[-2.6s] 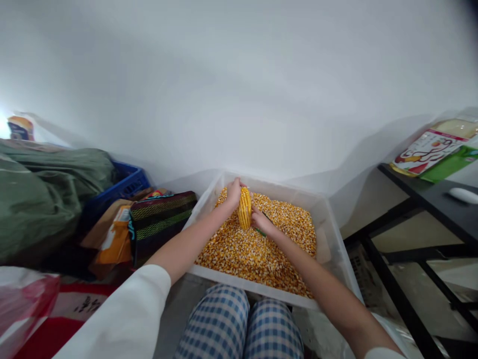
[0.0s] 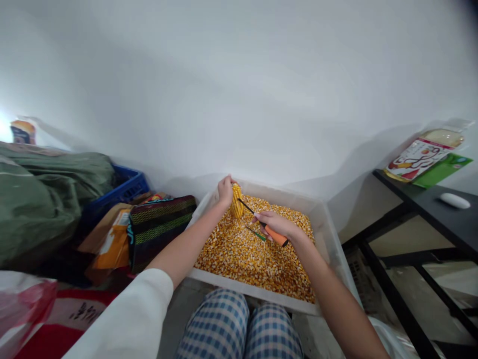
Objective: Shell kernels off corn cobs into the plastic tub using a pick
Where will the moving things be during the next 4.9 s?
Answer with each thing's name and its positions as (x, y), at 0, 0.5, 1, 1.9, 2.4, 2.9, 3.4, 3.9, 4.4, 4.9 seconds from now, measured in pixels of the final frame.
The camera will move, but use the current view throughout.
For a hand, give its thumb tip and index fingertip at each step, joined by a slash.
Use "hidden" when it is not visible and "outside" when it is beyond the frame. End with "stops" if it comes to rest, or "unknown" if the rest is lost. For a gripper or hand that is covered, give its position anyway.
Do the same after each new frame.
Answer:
yellow corn cob: (237, 201) (237, 203) (242, 211) (239, 205) stops
orange-handled screwdriver: (265, 225) (258, 236) (270, 244) (272, 242) (268, 241) (267, 242) (258, 246) stops
left hand: (229, 176)/(235, 183) (235, 177)/(239, 186) (253, 186)/(253, 196) (240, 179)/(243, 189) (245, 180)/(247, 191) stops
right hand: (255, 215)/(254, 224) (248, 221)/(248, 228) (257, 228)/(262, 239) (261, 227)/(263, 238) (257, 225)/(259, 236) (256, 224)/(257, 236) (248, 227)/(250, 238) stops

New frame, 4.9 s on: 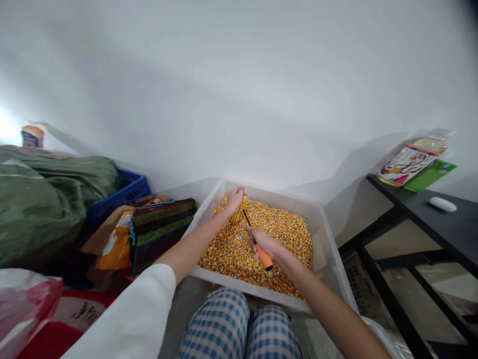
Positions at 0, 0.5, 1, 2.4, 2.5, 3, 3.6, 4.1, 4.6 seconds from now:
yellow corn cob: (238, 211) (241, 212) (244, 222) (236, 210) (237, 211) stops
orange-handled screwdriver: (257, 244) (268, 245) (277, 246) (266, 229) (265, 228) (267, 230) (266, 232) (267, 234) (265, 240)
left hand: (243, 187)/(246, 196) (247, 188)/(249, 199) (261, 200)/(258, 211) (240, 188)/(241, 193) (240, 188)/(243, 194) unknown
right hand: (247, 227)/(250, 237) (253, 229)/(257, 238) (259, 235)/(264, 244) (258, 230)/(262, 236) (259, 227)/(262, 236) (261, 223)/(261, 233) (261, 226)/(261, 235) (261, 227)/(262, 235) (258, 230)/(259, 239)

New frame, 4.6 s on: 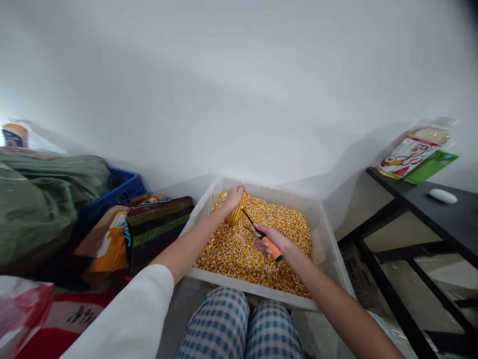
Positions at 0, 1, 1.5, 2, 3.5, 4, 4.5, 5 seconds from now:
yellow corn cob: (237, 210) (241, 216) (243, 217) (243, 216) (256, 232) (245, 220) stops
small green pick: (252, 232) (257, 230) (257, 216) (257, 216) (270, 227) (260, 222) (258, 220) (269, 212)
left hand: (242, 184)/(247, 194) (243, 185)/(251, 194) (246, 186)/(252, 198) (246, 187)/(251, 198) (272, 208)/(272, 223) (248, 190)/(257, 203) (250, 191)/(257, 204) unknown
right hand: (256, 227)/(257, 236) (258, 232)/(259, 233) (259, 220)/(259, 219) (259, 219)/(258, 219) (270, 230)/(276, 239) (261, 225)/(264, 233) (260, 222)/(262, 230) (269, 216)/(270, 224)

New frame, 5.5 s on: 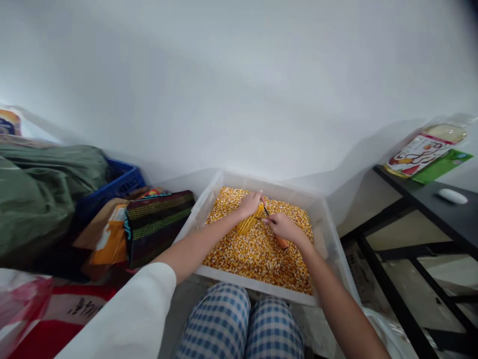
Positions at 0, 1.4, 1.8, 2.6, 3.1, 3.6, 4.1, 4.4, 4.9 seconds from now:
left hand: (261, 192)/(266, 206) (252, 187)/(259, 200) (251, 187)/(259, 199) (257, 191)/(261, 202) (268, 201)/(267, 212) (253, 188)/(260, 201) (262, 195)/(265, 208) (270, 203)/(268, 215) (272, 209)/(268, 216)
right hand: (265, 221)/(268, 229) (266, 215)/(264, 220) (266, 215)/(264, 220) (266, 219)/(265, 226) (271, 222)/(276, 232) (268, 217)/(269, 225) (268, 220)/(271, 229) (271, 225)/(276, 234) (272, 228)/(277, 236)

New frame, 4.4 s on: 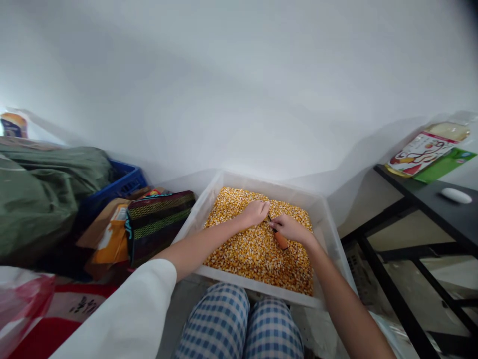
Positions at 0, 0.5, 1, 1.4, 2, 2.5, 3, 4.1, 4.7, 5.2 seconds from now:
yellow corn cob: (253, 226) (249, 223) (246, 220) (245, 217) (245, 219) (251, 223) hidden (248, 220) stops
small green pick: (266, 217) (266, 219) (267, 221) (261, 207) (261, 208) (270, 218) hidden (267, 211) (266, 209) (269, 213)
left hand: (269, 203)/(267, 215) (271, 209)/(267, 216) (259, 192)/(262, 203) (248, 187)/(257, 199) (253, 191)/(260, 203) (267, 201)/(266, 212) (270, 212)/(263, 217) (257, 192)/(264, 206) (256, 191)/(262, 204) (262, 195)/(265, 206)
right hand: (270, 225)/(275, 234) (271, 228)/(276, 236) (267, 222)/(269, 230) (265, 213)/(263, 218) (266, 215)/(265, 222) (272, 219)/(282, 228) (270, 225)/(278, 234) (268, 215)/(269, 224) (270, 213)/(269, 220) (272, 216)/(272, 223)

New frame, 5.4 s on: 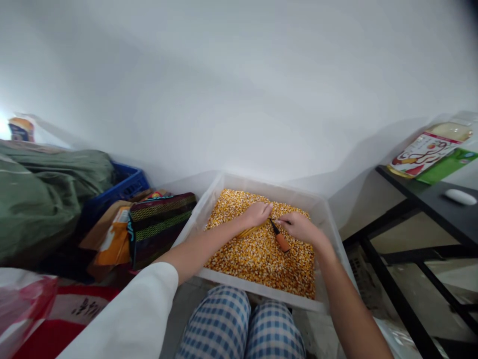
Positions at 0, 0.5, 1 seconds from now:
left hand: (272, 207)/(269, 218) (276, 217)/(271, 227) (276, 216)/(272, 230)
right hand: (277, 223)/(281, 233) (278, 230)/(282, 238) (267, 253)/(268, 255)

